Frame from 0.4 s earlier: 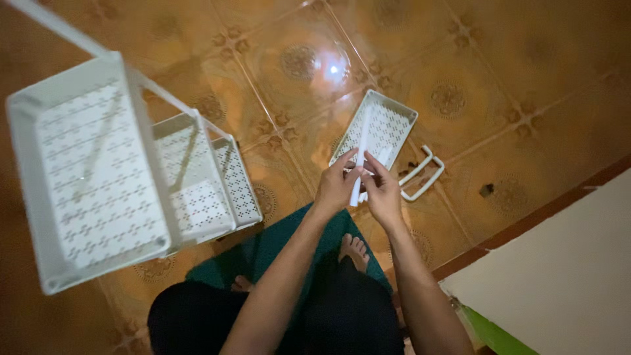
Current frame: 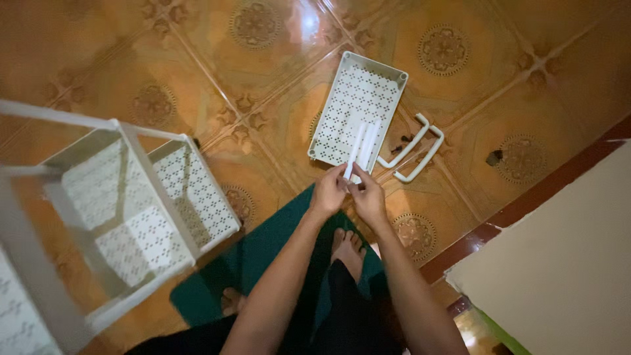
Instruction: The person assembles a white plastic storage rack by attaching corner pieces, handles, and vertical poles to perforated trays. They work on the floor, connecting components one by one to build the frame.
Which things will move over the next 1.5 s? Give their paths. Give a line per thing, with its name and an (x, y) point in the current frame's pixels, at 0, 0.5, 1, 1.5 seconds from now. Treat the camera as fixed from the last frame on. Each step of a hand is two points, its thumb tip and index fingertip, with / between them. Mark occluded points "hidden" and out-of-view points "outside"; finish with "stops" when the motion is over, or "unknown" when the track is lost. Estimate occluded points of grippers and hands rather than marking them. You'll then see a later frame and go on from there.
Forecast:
left hand: (343, 181)/(346, 165) (346, 175)/(344, 166) (347, 178)/(343, 168) (330, 182)/(318, 157)
right hand: (350, 184)/(355, 164) (355, 186)/(352, 170) (356, 188)/(353, 168) (332, 189)/(335, 167)

